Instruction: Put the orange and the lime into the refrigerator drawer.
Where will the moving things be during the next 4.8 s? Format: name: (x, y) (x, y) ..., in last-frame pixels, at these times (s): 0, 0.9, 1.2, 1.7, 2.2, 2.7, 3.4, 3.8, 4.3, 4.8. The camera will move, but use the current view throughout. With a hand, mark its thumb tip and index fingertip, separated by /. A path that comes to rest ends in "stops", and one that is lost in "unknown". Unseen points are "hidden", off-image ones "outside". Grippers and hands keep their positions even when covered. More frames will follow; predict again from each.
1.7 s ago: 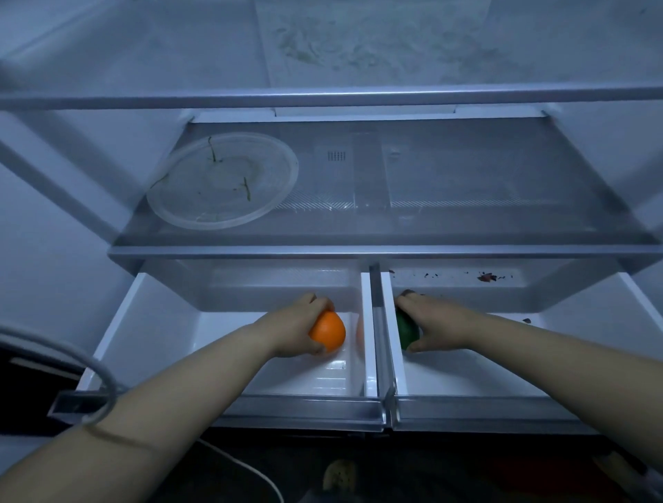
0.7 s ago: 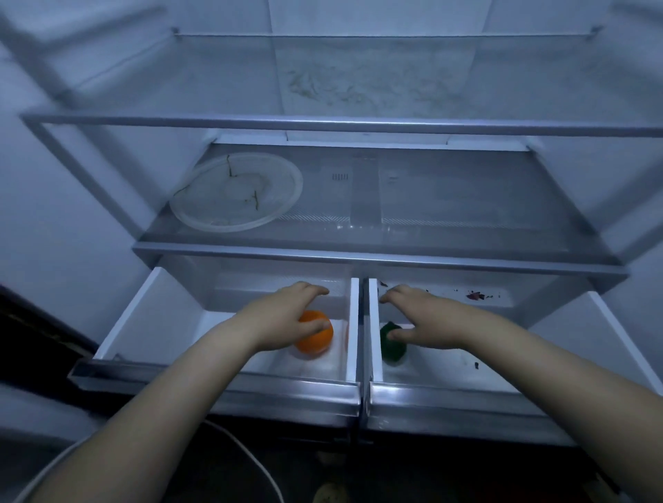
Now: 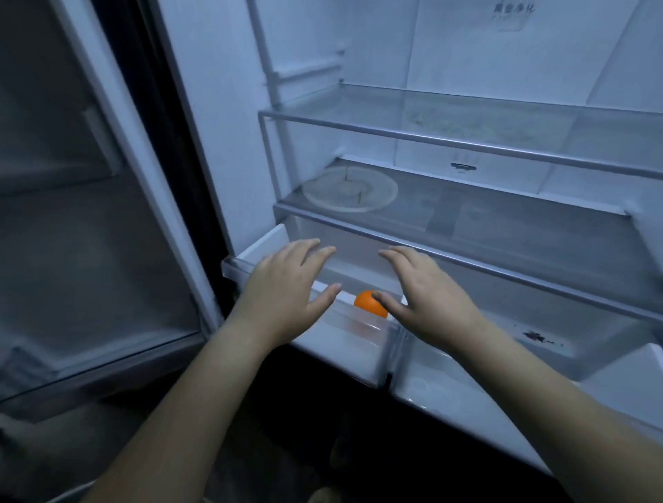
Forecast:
left hand: (338, 283)/(329, 249) outside outside outside unknown
right hand: (372, 290)/(380, 249) outside outside outside outside outside outside outside outside outside

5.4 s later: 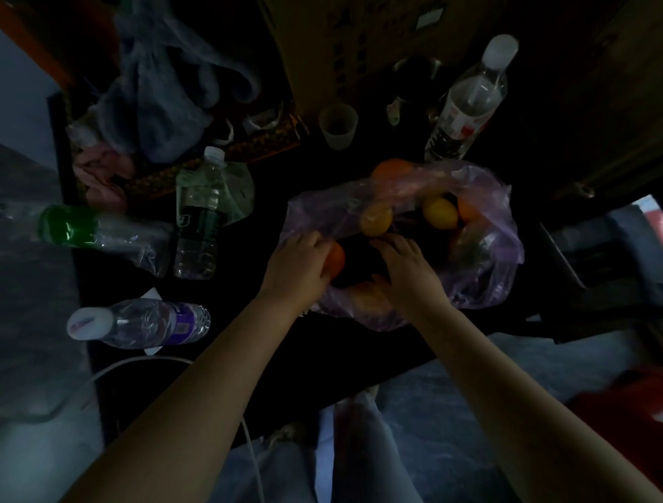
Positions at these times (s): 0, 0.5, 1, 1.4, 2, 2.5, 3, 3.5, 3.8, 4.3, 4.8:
orange: (328, 259) (333, 258) (338, 258) (352, 249) (272, 443) hidden hidden hidden hidden hidden hidden
green lime: hidden (383, 262) (388, 264) (413, 258) (393, 502) hidden hidden hidden hidden hidden hidden
left hand: (325, 272)/(330, 244) (334, 280)/(328, 233) (342, 281)/(331, 234) (358, 277)/(348, 213) outside/(277, 395) unknown
right hand: (375, 273)/(374, 239) (381, 276)/(384, 235) (390, 283)/(391, 242) (405, 277)/(419, 226) outside/(409, 485) unknown

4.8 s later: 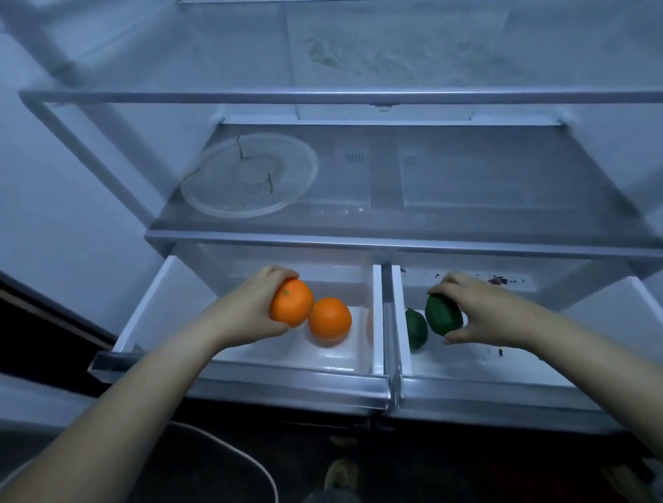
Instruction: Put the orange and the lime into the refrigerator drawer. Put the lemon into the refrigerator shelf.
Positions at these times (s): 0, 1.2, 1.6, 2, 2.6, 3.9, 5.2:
orange: (291, 302) (292, 322) (292, 326) (287, 336) (287, 336) hidden hidden
green lime: (443, 313) (440, 325) (443, 329) (444, 335) hidden hidden hidden
left hand: (292, 323)/(299, 271) (296, 342)/(300, 297) (295, 347)/(300, 295) (315, 314)/(310, 276) (283, 398)/(250, 320) unknown
right hand: (439, 338)/(424, 289) (436, 352)/(435, 312) (434, 352)/(431, 302) (427, 319)/(421, 277) (352, 376)/(345, 302) unknown

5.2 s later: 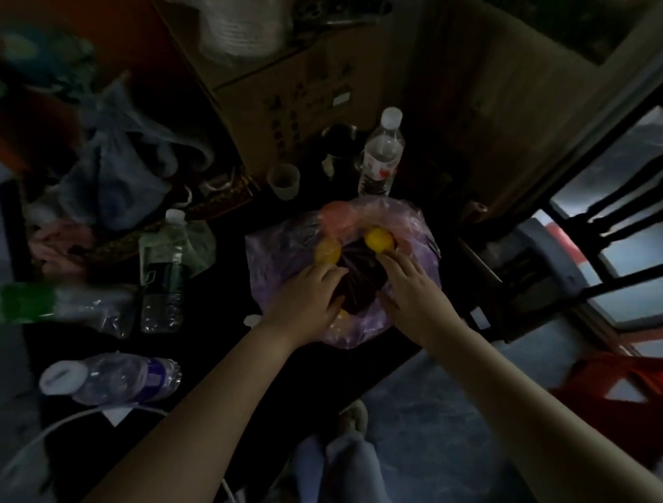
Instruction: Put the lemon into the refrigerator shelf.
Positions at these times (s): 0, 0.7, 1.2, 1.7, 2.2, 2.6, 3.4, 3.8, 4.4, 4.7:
yellow lemon: (328, 251) (332, 252) (327, 264) (325, 266) (323, 262) (323, 268) (324, 271) (326, 280) (327, 275) (321, 268)
yellow lemon: (379, 240) (375, 242) (377, 251) (361, 271) (360, 279) (359, 281) (355, 284) (356, 284) (357, 280) (355, 270)
left hand: (344, 294)/(346, 263) (331, 266)/(340, 238) (325, 280)/(333, 247) (322, 288)/(337, 250) (329, 282)/(324, 248) (335, 287)/(327, 253) (333, 288)/(322, 254) (331, 291)/(333, 267) (334, 288)/(332, 251) (326, 281)/(326, 238)
right hand: (377, 291)/(379, 249) (380, 261)/(370, 228) (381, 260)/(370, 236) (365, 284)/(354, 257) (362, 295)/(352, 262) (359, 300)/(355, 268) (355, 301)/(350, 270) (354, 301)/(352, 272) (354, 299)/(350, 265) (347, 289)/(353, 247)

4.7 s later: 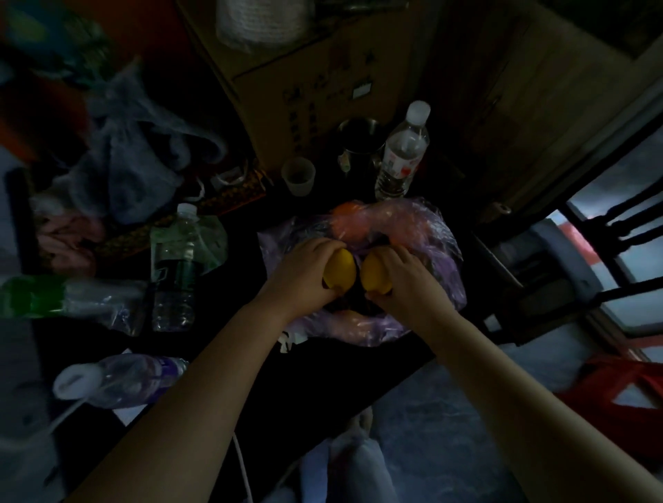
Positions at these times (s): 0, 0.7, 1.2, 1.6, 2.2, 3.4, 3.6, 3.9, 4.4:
yellow lemon: (339, 270) outside hidden hidden hidden hidden hidden hidden hidden
yellow lemon: (375, 273) outside hidden hidden hidden hidden hidden hidden hidden
left hand: (346, 285)/(345, 239) outside unknown
right hand: (366, 293)/(373, 248) outside unknown

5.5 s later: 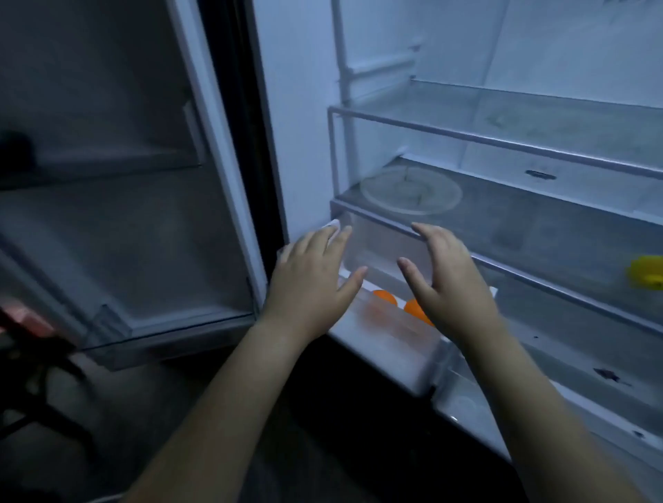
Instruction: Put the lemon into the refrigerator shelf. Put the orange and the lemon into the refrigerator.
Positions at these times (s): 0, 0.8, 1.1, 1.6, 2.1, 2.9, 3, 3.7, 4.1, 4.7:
left hand: (363, 265)/(344, 228) outside outside outside outside outside outside outside outside outside
right hand: (400, 259)/(411, 227) outside outside outside outside outside outside outside outside outside

